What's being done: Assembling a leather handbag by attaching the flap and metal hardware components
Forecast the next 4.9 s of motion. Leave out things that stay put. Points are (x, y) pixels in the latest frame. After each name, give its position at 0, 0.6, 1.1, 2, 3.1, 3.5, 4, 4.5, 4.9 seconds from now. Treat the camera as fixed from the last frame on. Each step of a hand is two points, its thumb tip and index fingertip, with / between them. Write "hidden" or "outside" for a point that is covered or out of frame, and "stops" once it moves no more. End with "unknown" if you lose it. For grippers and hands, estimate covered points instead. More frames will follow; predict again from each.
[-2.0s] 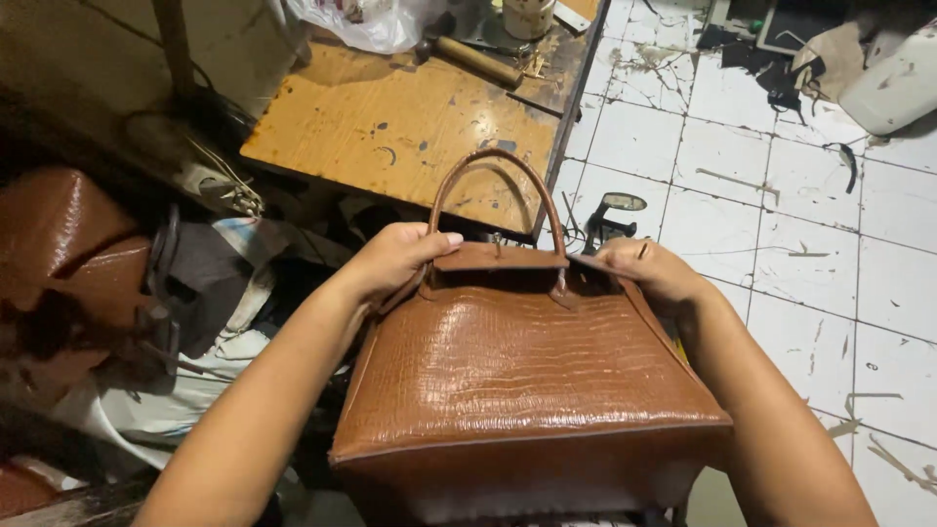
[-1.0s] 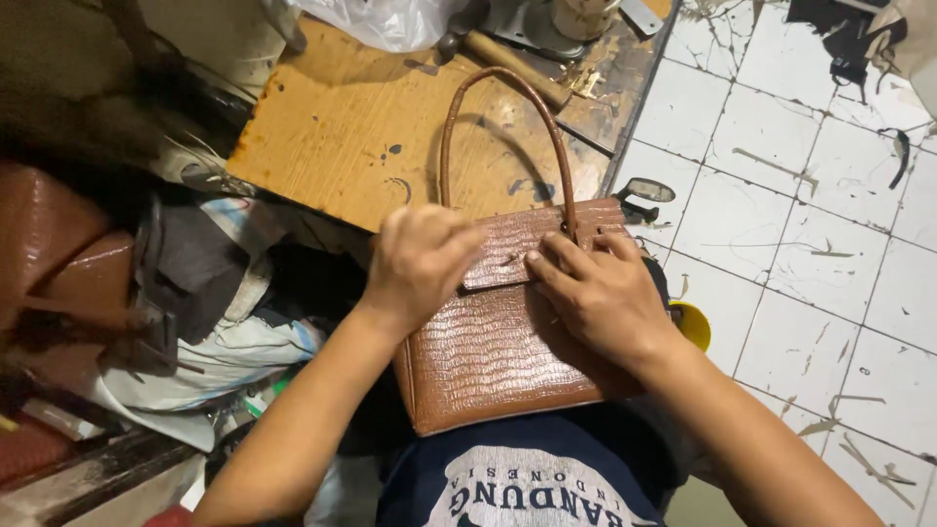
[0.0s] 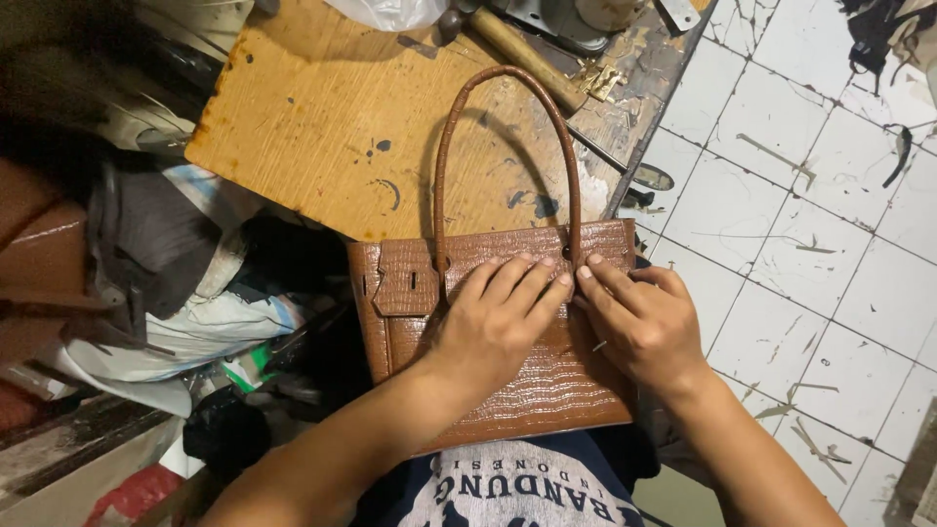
thin silver marking pen: (599, 346) (606, 334) (582, 340) (538, 350) (539, 336) (559, 353) (556, 352) (560, 345) (559, 344)
left hand: (548, 299)/(565, 275) (558, 343)/(574, 286) (579, 384)/(569, 297) (485, 309)/(485, 286) (496, 309)/(504, 295) (500, 313)/(505, 293) (494, 309)/(497, 284) (503, 292)/(503, 278) (499, 291)/(502, 281)
right hand: (579, 293)/(575, 272) (588, 295)/(578, 286) (575, 255)/(591, 236) (515, 303)/(520, 287) (514, 293)/(516, 268) (536, 308)/(538, 289) (538, 306)/(538, 290) stops

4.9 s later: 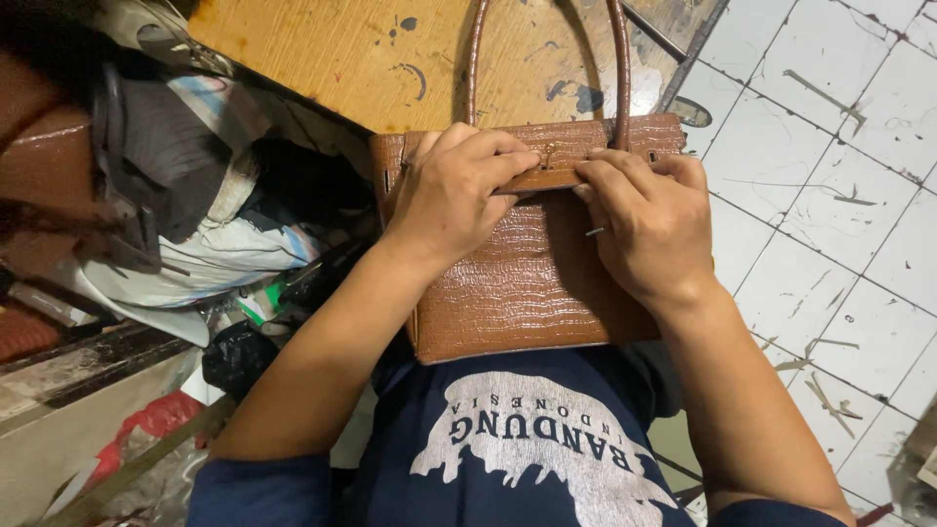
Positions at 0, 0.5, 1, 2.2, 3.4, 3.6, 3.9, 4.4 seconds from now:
brown crocodile-pattern leather handbag: (524, 240) (525, 239) (525, 242) (527, 241) (535, 231) (533, 224) (533, 234) (541, 252)
thin silver marking pen: (594, 231) (603, 238) (589, 257) (571, 228) (583, 253) (583, 248) (588, 250) (609, 212)
left hand: (527, 183)/(530, 171) (523, 184)/(528, 168) (527, 218)/(531, 178) (521, 217)/(529, 182) (526, 249)/(518, 195) (543, 249)/(534, 193) (528, 227)/(534, 186) (524, 159)/(523, 141)
right hand: (578, 180)/(579, 168) (580, 187)/(583, 167) (570, 207)/(573, 188) (551, 185)/(547, 184) (605, 208)/(579, 179) (603, 206)/(576, 175) (586, 198)/(579, 172) (602, 160)/(594, 149)

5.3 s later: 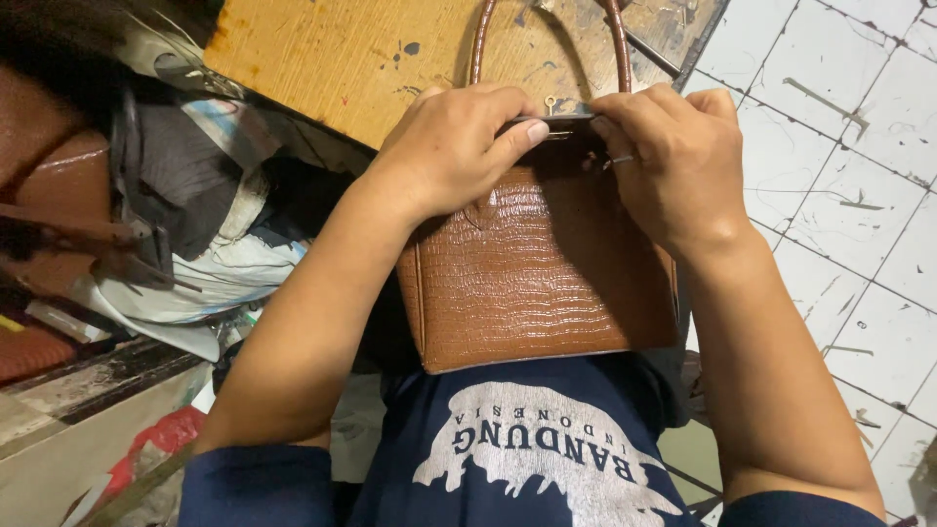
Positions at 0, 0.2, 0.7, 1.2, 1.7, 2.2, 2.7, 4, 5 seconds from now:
thin silver marking pen: (619, 160) (612, 170) (592, 197) (616, 164) (642, 149) (645, 210) (647, 268) (608, 259) (606, 262)
left hand: (534, 120)/(529, 123) (532, 121)/(530, 126) (529, 124)/(526, 119) (514, 114)/(513, 124) (521, 107)/(509, 122) (510, 136)/(526, 126) (506, 217)/(523, 199) (498, 229)/(517, 210) (514, 235)/(519, 212)
right hand: (603, 117)/(596, 106) (600, 130)/(615, 126) (579, 135)/(576, 129) (601, 118)/(598, 100) (614, 122)/(614, 105) (654, 119)/(662, 79) (617, 207)/(630, 187) (599, 216)/(594, 189) (593, 219)/(588, 192)

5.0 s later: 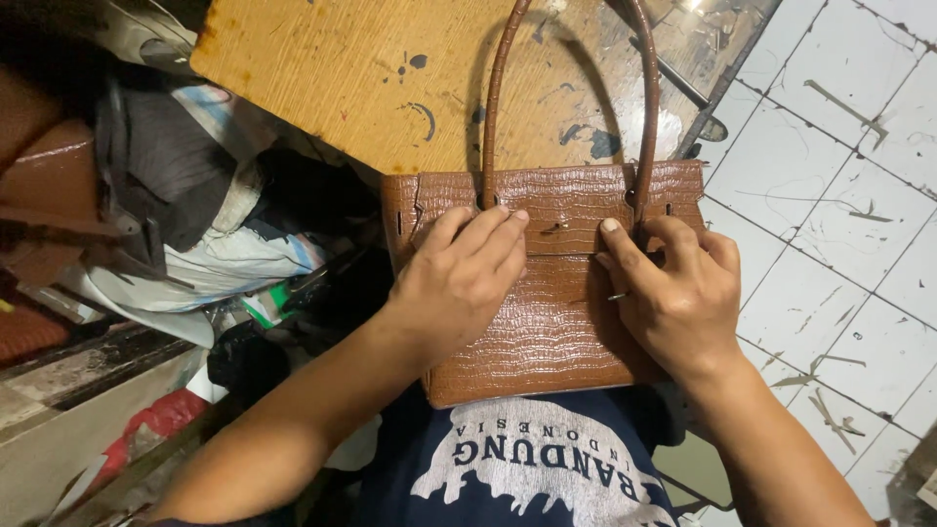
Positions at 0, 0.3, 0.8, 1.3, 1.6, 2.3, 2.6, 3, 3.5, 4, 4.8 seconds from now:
brown crocodile-pattern leather handbag: (542, 283) (543, 285) (545, 288) (551, 289) (557, 287) (555, 297) (544, 289) (540, 285) (537, 285) (546, 294) (557, 286)
thin silver marking pen: (616, 297) (617, 298) (607, 298) (611, 300) (615, 301) (597, 282) (578, 286) (571, 263) (561, 224) (560, 197) (570, 186)
left hand: (521, 262)/(527, 236) (532, 259)/(550, 241) (560, 246)/(551, 245) (548, 251)/(562, 235) (553, 255)/(567, 236) (549, 256)/(557, 244) (545, 249)/(550, 240) (527, 245)/(522, 252) (531, 245)/(535, 247) (539, 254)/(541, 255) (500, 247)/(507, 219)
right hand: (606, 249)/(603, 222) (603, 250)/(605, 221) (600, 247)/(596, 220) (597, 250)/(594, 221) (598, 248)/(599, 222) (582, 233)/(581, 226) (575, 233)/(567, 221) (586, 236)/(570, 223) (592, 219)/(583, 227) (583, 221)/(591, 216) (575, 229)/(585, 220)

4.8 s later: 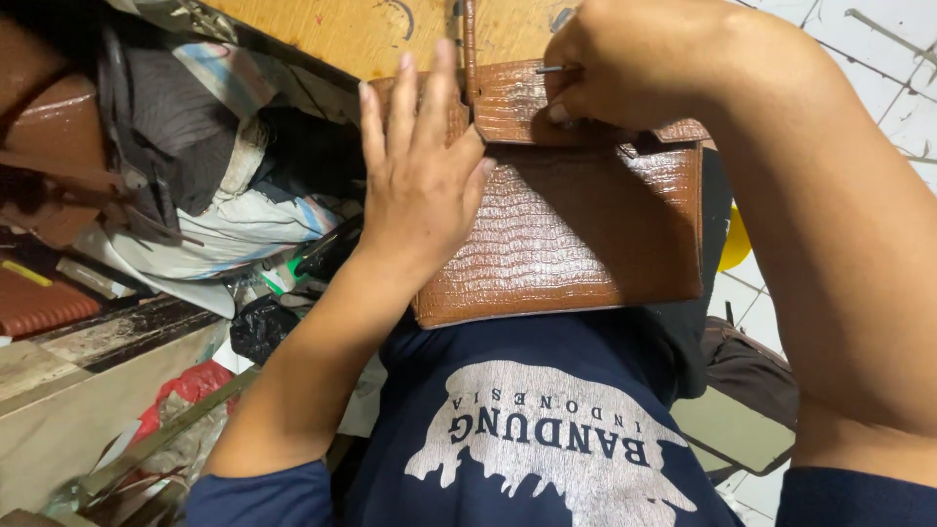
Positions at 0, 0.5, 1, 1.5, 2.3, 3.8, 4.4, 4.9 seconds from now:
thin silver marking pen: (552, 69) (565, 78) (574, 74) (575, 76) (576, 74) (575, 71) (578, 81) (574, 85)
left hand: (486, 156)/(491, 124) (511, 143)/(497, 162) (514, 116)/(508, 148) (508, 114)/(508, 141) (515, 119)/(510, 153) (510, 124)/(512, 158) (528, 156)/(536, 124) (522, 149)/(536, 126)

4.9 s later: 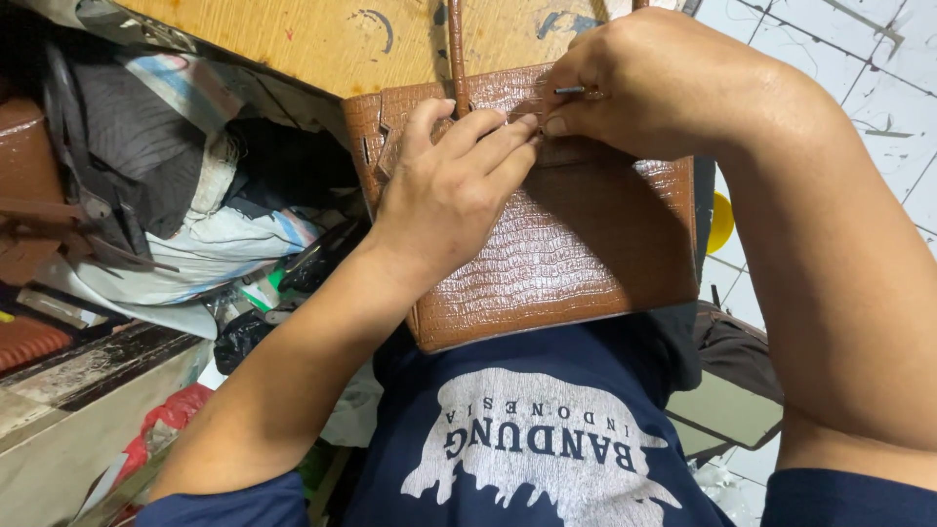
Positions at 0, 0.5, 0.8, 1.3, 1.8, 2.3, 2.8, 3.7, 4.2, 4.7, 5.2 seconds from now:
thin silver marking pen: (571, 91) (571, 87) (570, 88) (565, 89) (587, 92) (591, 148) (594, 201) (542, 65) (542, 42) (560, 51) (602, 223)
left hand: (519, 163)/(533, 137) (522, 164)/(539, 139) (521, 159)/(538, 138) (531, 157)/(538, 145) (534, 163)/(542, 142) (531, 162)/(549, 140) (529, 161)/(545, 141) (533, 162)/(536, 155) (518, 152)/(512, 153) (507, 159)/(497, 165) (513, 157)/(497, 177)
right hand: (566, 122)/(564, 105) (566, 123)/(561, 104) (562, 120)/(565, 107) (557, 119)/(570, 108) (567, 123)/(561, 105) (617, 128)/(613, 110) (585, 171)/(578, 134) (564, 135)/(562, 111) (558, 122)/(573, 111) (561, 114)/(593, 106) (586, 135)/(587, 121)

